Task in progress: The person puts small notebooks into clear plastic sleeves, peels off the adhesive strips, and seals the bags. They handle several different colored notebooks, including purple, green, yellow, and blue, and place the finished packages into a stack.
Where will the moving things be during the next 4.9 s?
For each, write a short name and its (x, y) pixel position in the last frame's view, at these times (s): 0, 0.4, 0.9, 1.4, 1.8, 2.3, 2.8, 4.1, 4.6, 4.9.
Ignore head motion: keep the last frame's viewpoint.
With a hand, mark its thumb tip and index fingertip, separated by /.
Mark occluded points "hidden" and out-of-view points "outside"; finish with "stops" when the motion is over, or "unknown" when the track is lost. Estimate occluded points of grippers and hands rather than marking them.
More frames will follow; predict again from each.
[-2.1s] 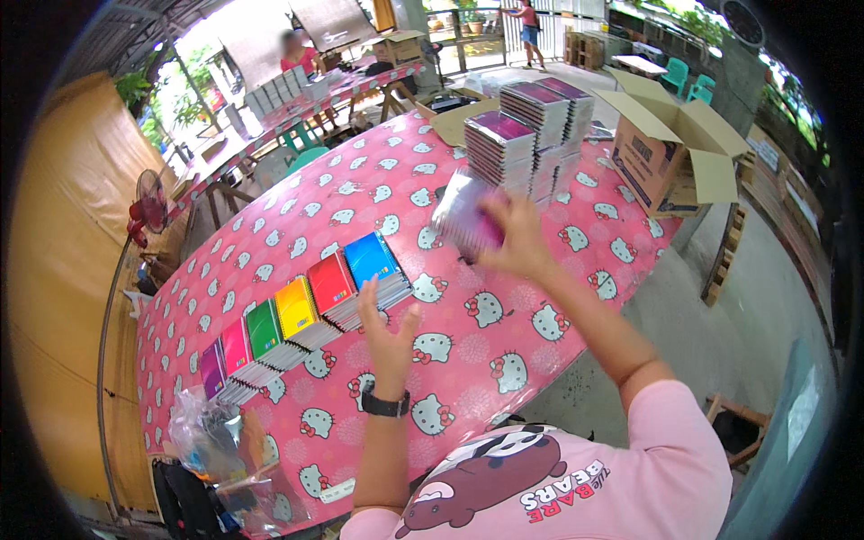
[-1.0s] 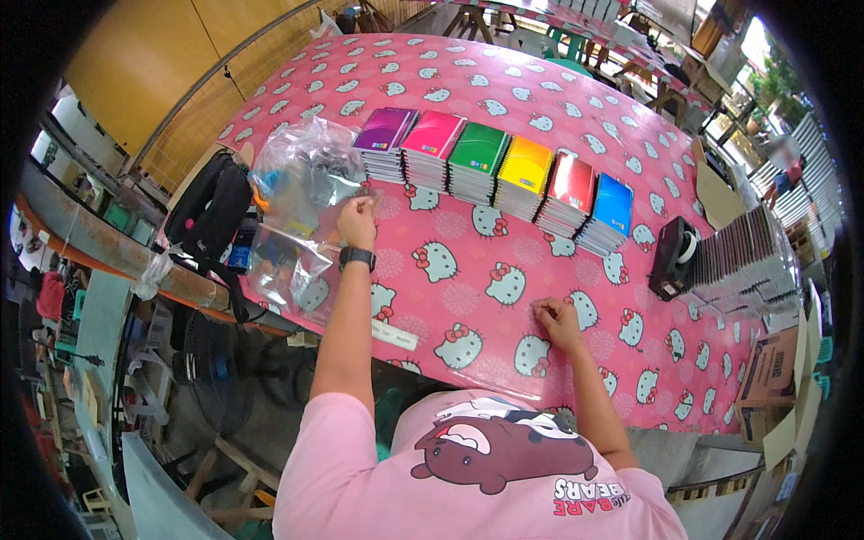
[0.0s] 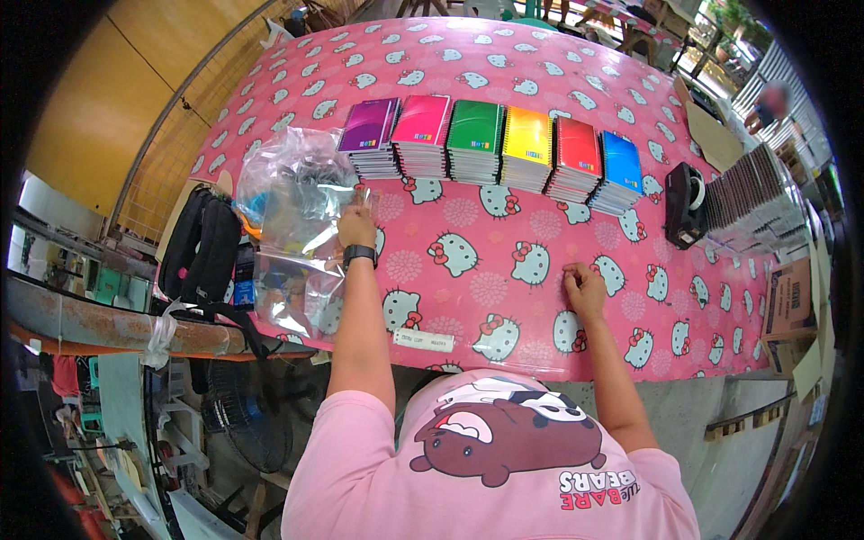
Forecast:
clear plastic wrapping sheet: hidden hidden hidden (314, 258) (315, 258) (314, 260) (317, 257) (514, 291) (488, 328) (488, 328)
left hand: (364, 205)/(362, 211) (359, 206)/(359, 210) (362, 213)/(347, 205) (344, 206)/(342, 206) (334, 205)/(338, 207) (348, 210)/(348, 205) (357, 220)/(347, 205) (482, 305)/(479, 265) (507, 311)/(506, 277) (475, 296)/(478, 272)
right hand: (569, 274)/(568, 268) (570, 275)/(570, 268) (571, 275)/(571, 269) (570, 273)/(569, 267) (572, 274)/(571, 269) (500, 254)/(497, 243) (376, 234)/(375, 211) (546, 297)/(559, 268) (413, 173)/(404, 156) (377, 141)/(378, 132)

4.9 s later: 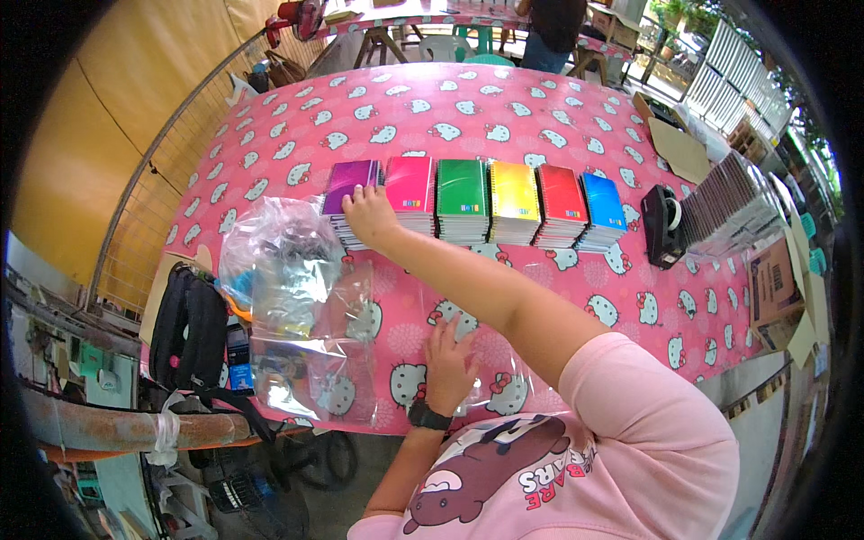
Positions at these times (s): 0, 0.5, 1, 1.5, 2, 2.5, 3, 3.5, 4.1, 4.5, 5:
purple spiral notebooks: (350, 185) (349, 265) (479, 338) (477, 338) hidden hidden hidden hidden hidden hidden hidden
pink spiral notebooks: (409, 184) (409, 184) (397, 185) (454, 276) (476, 333) (477, 333) hidden hidden hidden hidden hidden
green spiral notebooks: (460, 188) (460, 188) (460, 188) (460, 188) (457, 188) (449, 199) (476, 337) (479, 334) (475, 375) (475, 376) (482, 374)
yellow spiral notebooks: (513, 190) (513, 190) (513, 190) (513, 190) (513, 190) (513, 190) (513, 190) (504, 192) (475, 330) (475, 331) (495, 352)
red spiral notebook: (562, 193) (562, 193) (562, 193) (562, 193) (562, 193) (562, 193) (562, 193) (562, 193) (562, 193) (521, 209) (480, 323)
left hand: (475, 357)/(476, 334) (355, 311)/(315, 299) (474, 327)/(463, 321) (454, 318)/(458, 314) (473, 325)/(463, 316) (468, 322)/(464, 314) (473, 329)/(464, 316) (474, 326)/(468, 316) (469, 326)/(463, 313) (462, 316)/(457, 310) (469, 325)/(463, 313)
right hand: (354, 211)/(354, 201) (362, 255)/(357, 238) (406, 215)/(409, 206) (469, 242)/(471, 244) (462, 226)/(464, 208) (469, 213)/(469, 205) (498, 264)/(504, 248) (515, 219)/(517, 210) (506, 260)/(512, 254) (537, 218)/(539, 206) (584, 219)/(593, 196)

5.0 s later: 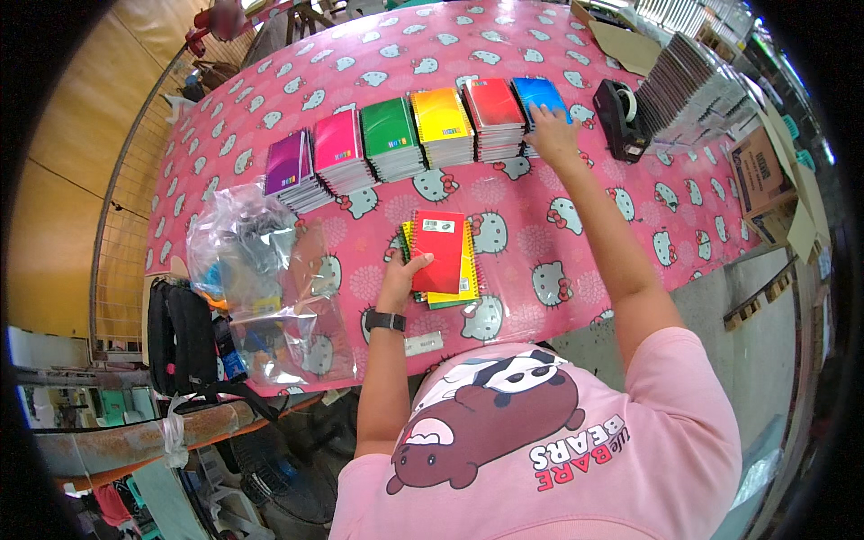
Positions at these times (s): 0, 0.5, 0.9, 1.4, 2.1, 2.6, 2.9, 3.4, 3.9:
clear plastic wrapping sheet: (473, 310) (473, 310) (473, 310) (473, 310) (473, 310) (473, 310) (473, 310) (499, 265) (483, 265)
blue spiral notebook: (540, 99) (445, 250) (460, 271) (460, 268) (461, 265) (475, 240) (472, 244) (470, 241) (465, 238)
left hand: (427, 255)/(422, 246) (424, 247)/(420, 241) (457, 286)/(420, 234) (463, 275)/(427, 236) (464, 276)/(432, 246) (467, 239)/(434, 230) (427, 264)/(410, 240) (448, 244)/(427, 231) (470, 231)/(433, 220)
right hand: (526, 124)/(528, 99) (471, 266)/(487, 249) (472, 279)/(472, 214) (469, 276)/(461, 219) (468, 278)/(462, 225) (476, 234)/(482, 229) (507, 239)/(512, 209) (529, 225)/(532, 218) (486, 264)/(482, 240)

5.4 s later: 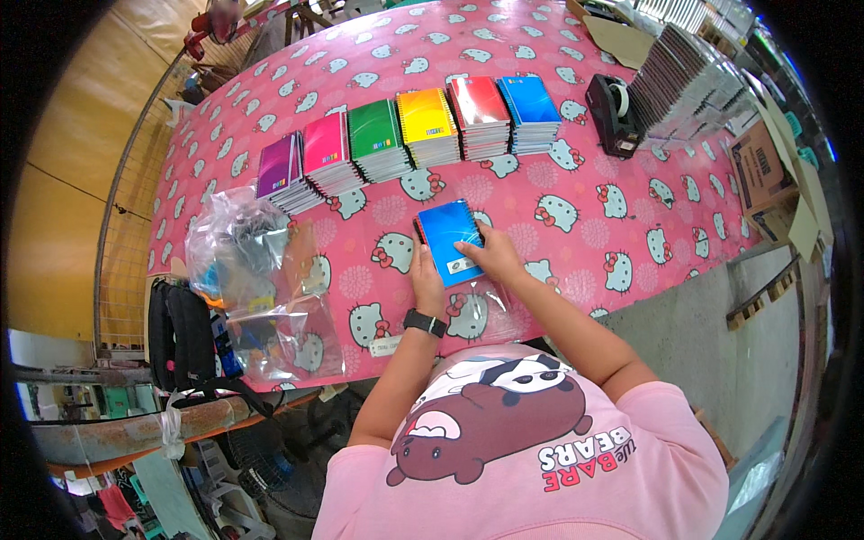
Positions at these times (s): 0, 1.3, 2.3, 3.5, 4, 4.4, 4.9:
left hand: (421, 244)/(418, 229) (439, 266)/(428, 237) (443, 263)/(421, 225) unknown
right hand: (457, 245)/(471, 224) (439, 240)/(447, 232) (474, 276)/(452, 219) (610, 142)/(611, 137) (628, 131)/(628, 138) (573, 162)/(576, 170) (469, 245)/(495, 228)

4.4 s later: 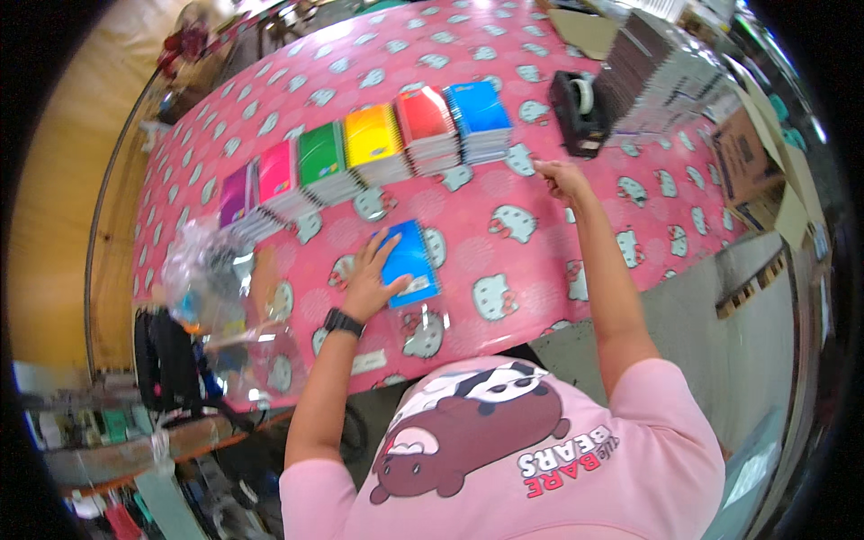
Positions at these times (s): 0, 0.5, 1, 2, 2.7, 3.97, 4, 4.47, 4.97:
blue spiral notebook: (406, 263) (415, 259) (418, 263) (413, 294) (410, 296) hidden hidden hidden hidden
left hand: (411, 279)/(398, 234) (415, 275)/(401, 234) (381, 287)/(379, 261) (372, 295)/(355, 237) (342, 275)/(343, 238) (404, 327)/(378, 281) (406, 323)/(385, 279) (349, 312)/(346, 305) (386, 325)/(390, 286)
right hand: (535, 165)/(538, 174) (424, 262)/(452, 242) (464, 280)/(445, 239) (451, 276)/(439, 242) (462, 260)/(456, 246) (461, 323)/(412, 300) (462, 321)/(412, 299) (467, 310)/(418, 289) (465, 314)/(413, 295)

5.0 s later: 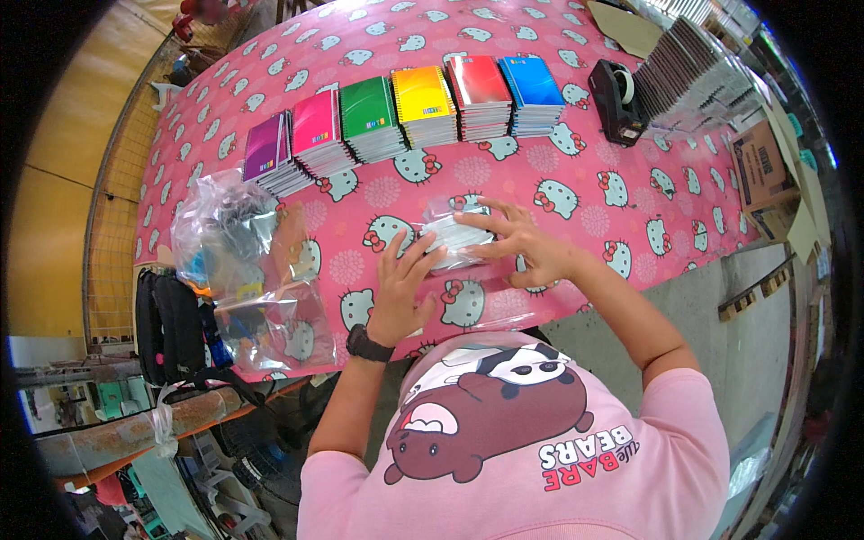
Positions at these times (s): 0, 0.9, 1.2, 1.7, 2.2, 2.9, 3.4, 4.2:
clear plastic wrapping sheet: (455, 238) (452, 231) (447, 236) (453, 233) (465, 225) (468, 227) (465, 232) (465, 223)
pile of clear plastic sheets: (270, 294) (270, 294) (270, 294) (270, 294) (270, 294) (282, 294) (258, 307) (260, 305)
left hand: (429, 290)/(442, 248) (435, 280)/(466, 248) (430, 286)/(461, 251) (441, 288)/(465, 247) (433, 272)/(424, 224) (236, 304)/(211, 309) (275, 277)/(240, 272) (430, 250)/(385, 197)
right hand: (514, 282)/(465, 259) (632, 118)/(636, 119) (632, 105)/(632, 109) (524, 156)/(523, 161) (480, 228)/(505, 205) (478, 222)/(501, 216) (515, 185)/(498, 187) (475, 249)/(466, 201)

